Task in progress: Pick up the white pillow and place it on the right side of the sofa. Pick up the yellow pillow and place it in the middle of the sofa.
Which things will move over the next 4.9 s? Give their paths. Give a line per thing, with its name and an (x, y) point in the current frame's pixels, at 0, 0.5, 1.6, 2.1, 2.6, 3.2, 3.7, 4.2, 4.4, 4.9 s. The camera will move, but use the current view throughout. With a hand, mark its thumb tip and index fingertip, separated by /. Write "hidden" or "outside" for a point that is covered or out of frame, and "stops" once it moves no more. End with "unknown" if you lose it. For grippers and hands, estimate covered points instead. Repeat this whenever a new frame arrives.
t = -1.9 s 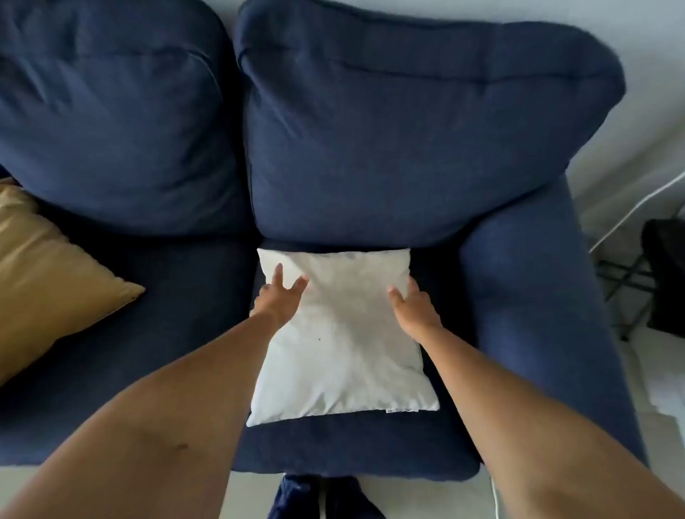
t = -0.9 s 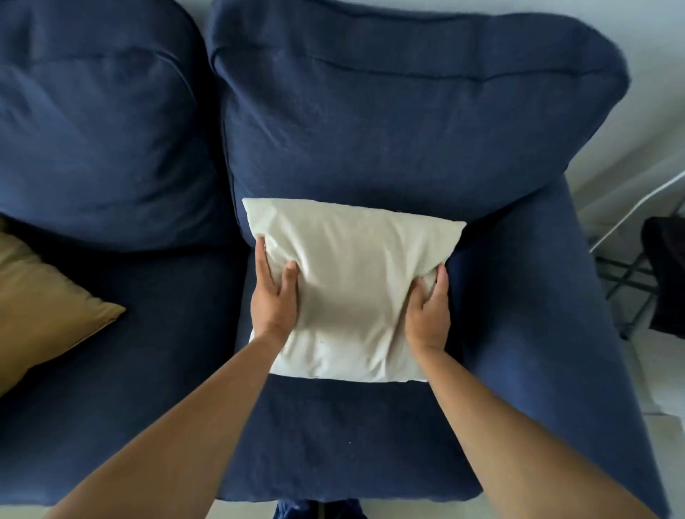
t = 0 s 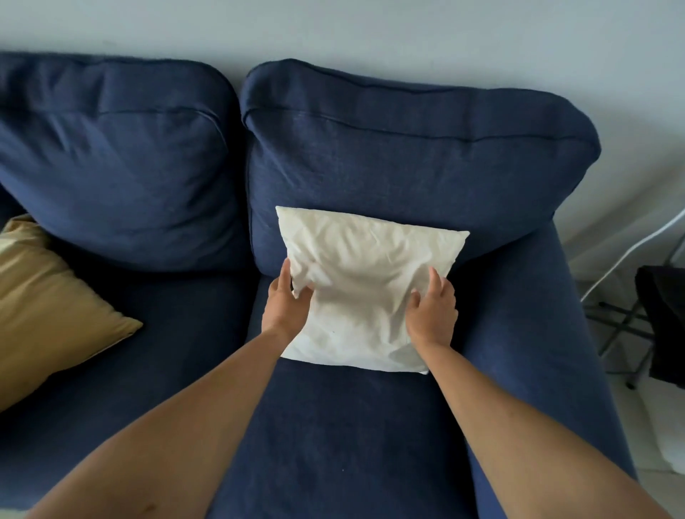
yellow pillow: (45, 310) (45, 310) outside outside (1, 319) (117, 245) (88, 238) (27, 247) stops
left hand: (309, 282)/(285, 256) (132, 296)/(126, 278) outside outside outside (3, 255)/outside outside outside outside outside
right hand: (416, 292)/(433, 270) (239, 270)/(244, 256) (1, 269)/(55, 256) outside/(16, 252) outside/(36, 228) (103, 271)/(149, 245) (51, 262)/(83, 233) outside outside outside

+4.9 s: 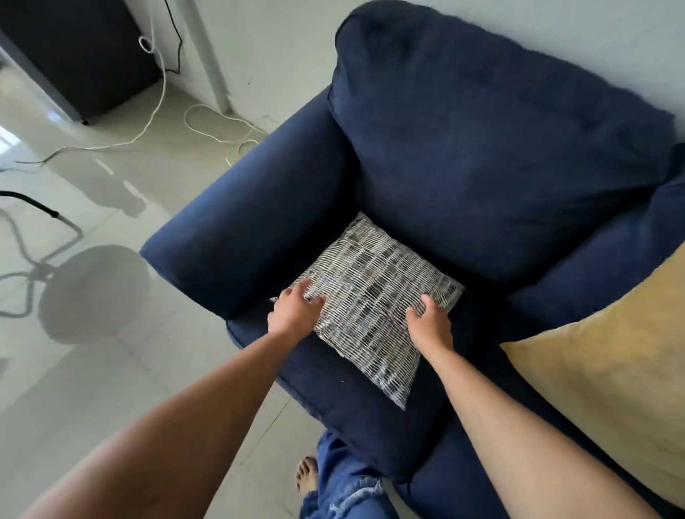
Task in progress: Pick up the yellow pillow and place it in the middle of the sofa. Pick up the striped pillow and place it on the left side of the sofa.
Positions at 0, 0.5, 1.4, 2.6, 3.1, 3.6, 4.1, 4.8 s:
black and white striped pillow: (369, 303) (375, 306) (418, 220) (424, 216) (427, 213) stops
left hand: (322, 293)/(309, 277) (358, 250)/(338, 233) (379, 203)/(365, 164) (393, 127)/(387, 118) (395, 115)/(390, 102) (415, 168)/(420, 142) (392, 143)/(383, 117) (433, 184)/(444, 160)
right hand: (412, 307)/(423, 296) (416, 288)/(446, 296) (460, 232)/(499, 221) (513, 199)/(528, 206) (523, 191)/(549, 195) (480, 202)/(503, 180) (504, 205)/(542, 203) (440, 198)/(455, 170)

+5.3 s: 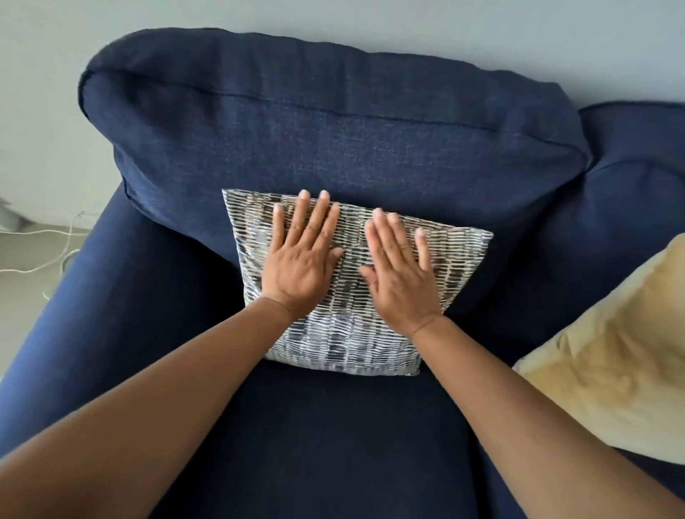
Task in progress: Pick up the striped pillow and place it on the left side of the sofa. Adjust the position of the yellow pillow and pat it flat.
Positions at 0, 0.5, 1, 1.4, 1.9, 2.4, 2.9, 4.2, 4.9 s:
yellow pillow: (626, 353) (626, 353) (626, 353) (626, 353) (626, 353) (626, 353) (652, 341) (664, 337) outside
black and white striped pillow: (349, 284) (342, 291) (346, 287) (350, 290) (330, 290) stops
left hand: (337, 246)/(331, 206) (278, 211)/(276, 212) (320, 256)/(314, 214) (318, 240)/(317, 193) (613, 303)/(606, 253) outside/(676, 199) outside/(675, 205) outside outside
right hand: (364, 264)/(374, 222) (441, 241)/(444, 235) (373, 273)/(370, 233) (453, 279)/(467, 239) outside outside outside outside outside

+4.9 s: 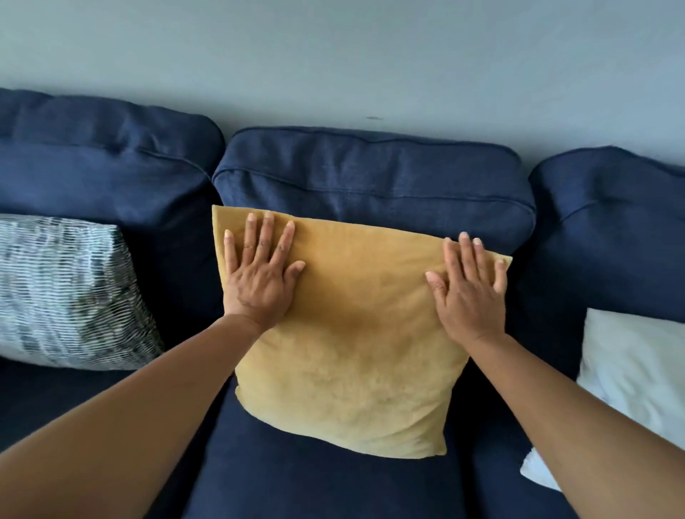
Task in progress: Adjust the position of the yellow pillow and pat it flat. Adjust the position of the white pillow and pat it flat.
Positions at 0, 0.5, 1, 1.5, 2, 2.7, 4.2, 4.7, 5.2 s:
white pillow: (637, 380) (637, 380) (637, 380) (637, 380) (637, 380) (637, 380) outside outside (653, 385)
yellow pillow: (353, 330) (344, 333) (343, 334) (346, 330) (331, 334) stops
left hand: (298, 259)/(286, 223) (191, 214)/(204, 209) (298, 257)/(287, 211) (279, 274)/(260, 234) (373, 332)/(364, 294) (567, 399)/(547, 360) (651, 327)/(626, 295) (642, 333)/(622, 296) (683, 377)/(666, 335)
right hand: (434, 273)/(453, 241) (486, 240)/(480, 244) (411, 270)/(422, 232) (439, 311)/(465, 272) (530, 332)/(548, 304) outside outside outside outside

